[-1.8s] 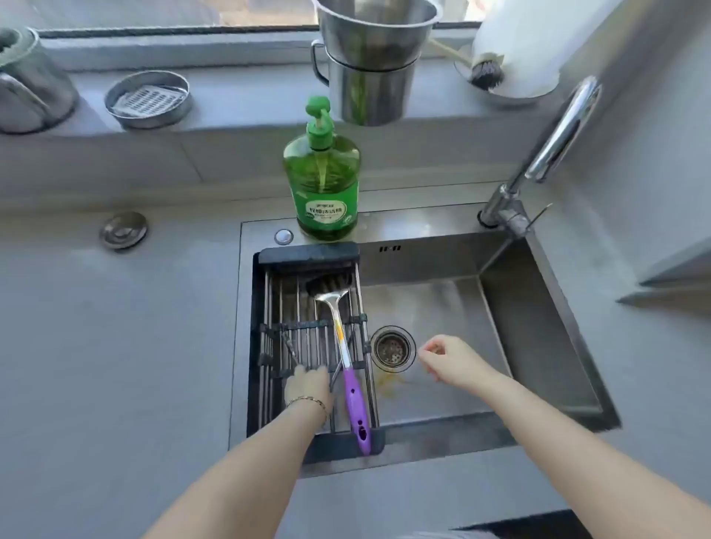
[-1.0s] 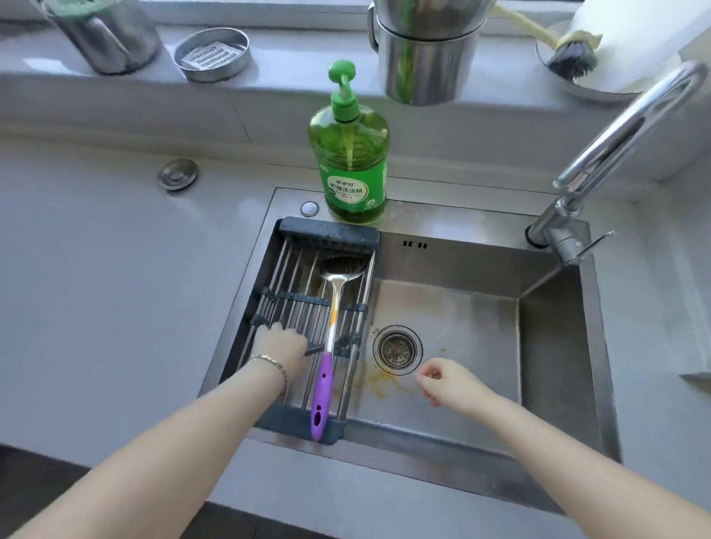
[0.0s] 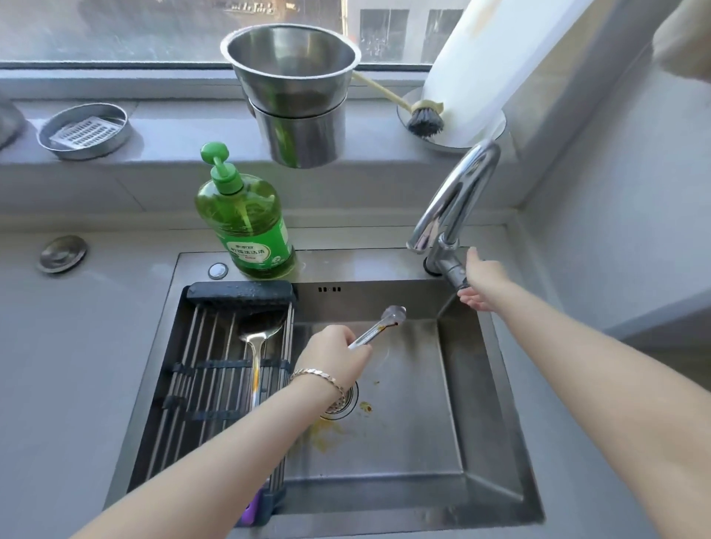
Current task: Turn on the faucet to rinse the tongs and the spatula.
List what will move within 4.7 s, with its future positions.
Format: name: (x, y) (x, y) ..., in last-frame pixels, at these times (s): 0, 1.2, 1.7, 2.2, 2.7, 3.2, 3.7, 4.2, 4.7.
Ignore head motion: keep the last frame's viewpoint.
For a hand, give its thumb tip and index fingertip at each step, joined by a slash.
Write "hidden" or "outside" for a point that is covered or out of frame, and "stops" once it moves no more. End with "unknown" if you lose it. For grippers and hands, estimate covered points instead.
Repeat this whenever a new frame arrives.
metal tongs: (370, 335) (357, 329) (358, 335) (359, 344) (350, 347) (394, 305) (325, 312) (366, 322) (367, 313)
left hand: (362, 344)/(356, 353) (351, 340)/(344, 355) (359, 340)/(350, 361) (358, 352)/(345, 373) (344, 366)/(335, 376) (391, 310)/(385, 324) (318, 328)/(322, 339) (351, 343)/(364, 326) (349, 337)/(356, 342)
right hand: (473, 248)/(465, 281) (475, 274)/(451, 295) (372, 299)/(363, 316) (365, 320)/(369, 316) (370, 303)/(371, 311) (371, 297)/(380, 297) (388, 324)/(385, 334) (390, 299)/(379, 304) (360, 319)/(367, 314)

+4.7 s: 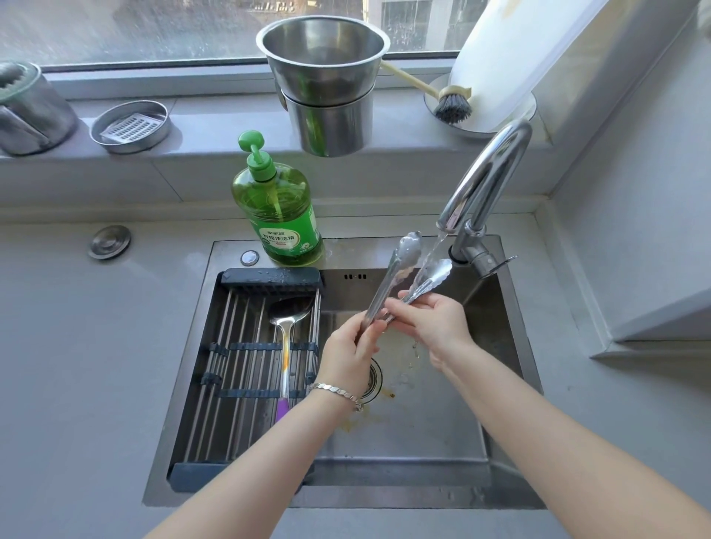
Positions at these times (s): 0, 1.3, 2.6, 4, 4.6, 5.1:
metal tongs: (394, 293) (396, 314) (409, 292) (414, 395) (415, 404) (415, 404)
metal spatula with purple handle: (284, 382) (284, 382) (284, 382) (282, 380) (301, 382) (321, 368)
left hand: (378, 316)/(384, 322) (395, 325)/(387, 367) (372, 290)/(379, 311) (288, 369)/(286, 376) (329, 356)/(315, 384) (349, 363)/(329, 388)
right hand: (388, 300)/(395, 295) (436, 271)/(411, 289) (407, 272)/(397, 280) (408, 400)/(414, 387) (358, 353)/(363, 306) (389, 317)/(400, 290)

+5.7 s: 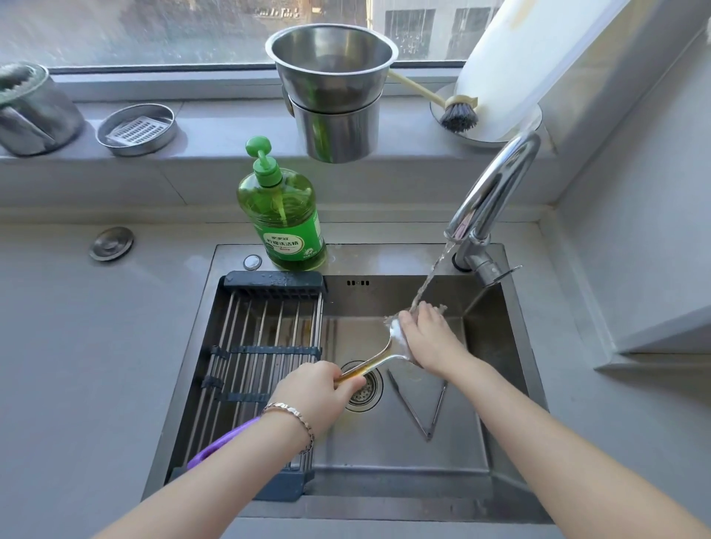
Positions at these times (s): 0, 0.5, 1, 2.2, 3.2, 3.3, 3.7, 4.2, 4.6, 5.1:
metal spatula with purple handle: (333, 381) (361, 355) (382, 338) (367, 329) (377, 328) (373, 329) (352, 351) (324, 358) (326, 364) (335, 344)
left hand: (364, 372)/(339, 399) (375, 353)/(350, 382) (365, 345)/(363, 348) (348, 330)/(335, 330) (360, 326)/(345, 319) (372, 324)/(341, 329) (329, 342)/(327, 316) (317, 338)/(309, 319) (324, 345)/(317, 334) (316, 324)/(316, 312)
right hand: (398, 307)/(417, 305) (427, 301)/(421, 304) (448, 299)/(424, 296) (400, 315)/(402, 310) (376, 326)/(380, 322) (402, 323)/(402, 317) (402, 363)/(390, 354) (406, 382)/(394, 327) (415, 362)/(405, 313) (425, 370)/(418, 321)

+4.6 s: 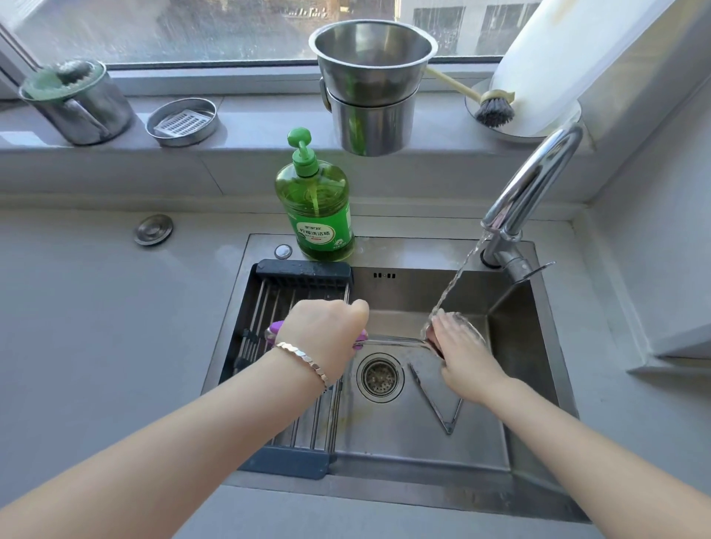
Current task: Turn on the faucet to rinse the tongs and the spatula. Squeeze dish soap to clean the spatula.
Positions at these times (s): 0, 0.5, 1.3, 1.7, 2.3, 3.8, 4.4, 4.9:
metal spatula with purple handle: (369, 338) (373, 321) (441, 302) (457, 328) (460, 329) (406, 379) (394, 403) (391, 388)
left hand: (357, 328)/(351, 317) (349, 309)/(351, 296) (416, 279)/(424, 273) (450, 236)/(417, 236) (492, 228)/(470, 263) (405, 385)/(390, 396) (389, 410)/(380, 417) (323, 205)/(336, 198)
right hand: (442, 353)/(433, 305) (452, 362)/(446, 313) (425, 290)/(407, 310) (456, 303)/(453, 342) (450, 286)/(462, 332) (479, 350)/(491, 330) (449, 398)/(444, 388) (383, 260)/(370, 272)

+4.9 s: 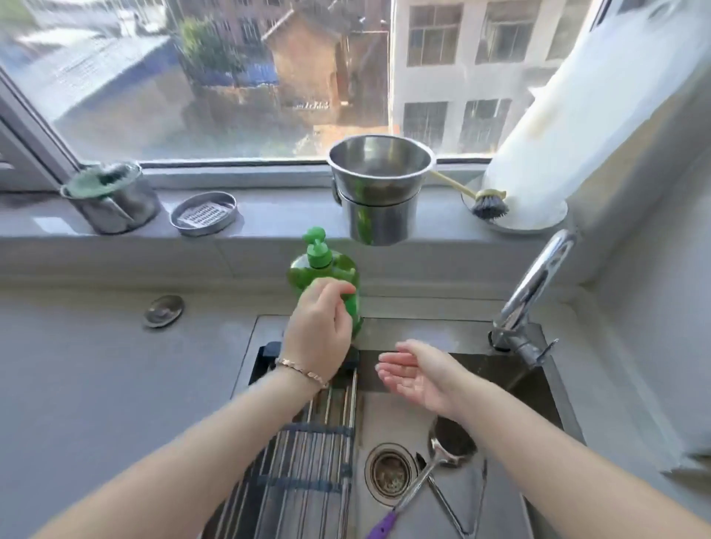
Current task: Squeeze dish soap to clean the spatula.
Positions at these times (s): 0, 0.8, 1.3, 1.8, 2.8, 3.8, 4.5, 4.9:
metal spatula with purple handle: (409, 497) (409, 497) (409, 497) (414, 477) (430, 458) (393, 442) (398, 467) (380, 479)
left hand: (336, 299)/(348, 291) (327, 223)/(344, 227) (303, 219)/(306, 202) (415, 498)/(411, 479) (454, 442)/(437, 444) (415, 422)/(405, 430) (418, 444)/(404, 471) (414, 452)/(404, 461)
right hand: (394, 348)/(382, 362) (314, 245)/(307, 249) (353, 273)/(336, 284) (465, 437)/(452, 447) (496, 404)/(494, 363) (453, 465)/(452, 379) (451, 499)/(449, 392) (467, 455)/(450, 371)

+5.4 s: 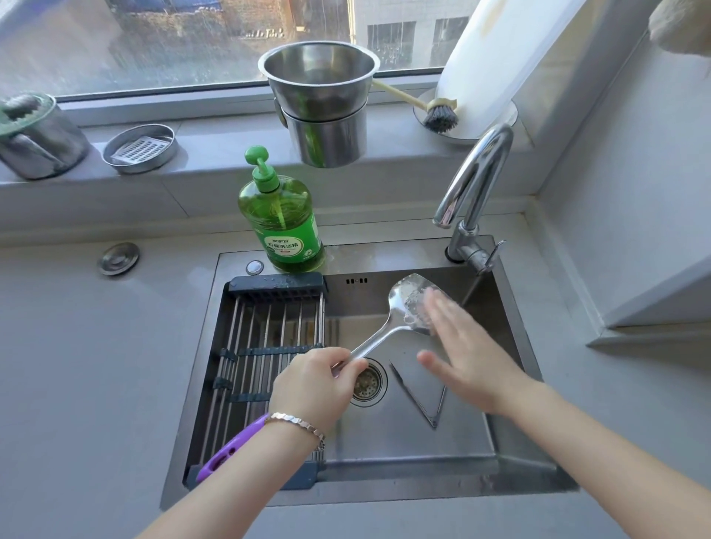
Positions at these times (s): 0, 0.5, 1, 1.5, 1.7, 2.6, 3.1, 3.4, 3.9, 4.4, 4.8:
metal spatula with purple handle: (339, 367) (340, 365) (354, 393) (346, 372) (356, 369) (377, 370) (372, 362) (373, 361) (359, 370) (373, 383) (378, 380)
left hand: (364, 349)/(355, 367) (363, 350)/(351, 372) (391, 379)/(373, 385) (369, 355)/(349, 382) (367, 361)/(359, 382) (361, 390)/(346, 410) (350, 389)/(341, 394) (347, 388)/(339, 393) (322, 397)/(317, 402) (331, 395)/(324, 401) (337, 391)/(330, 397)
right hand: (417, 361)/(420, 293) (456, 304)/(438, 311) (411, 313)/(413, 326) (379, 388)/(375, 345) (409, 336)/(402, 333) (422, 318)/(406, 321) (402, 320)/(393, 324) (401, 324)/(391, 329) (407, 333)/(395, 322) (357, 380)/(382, 391) (357, 381)/(373, 395)

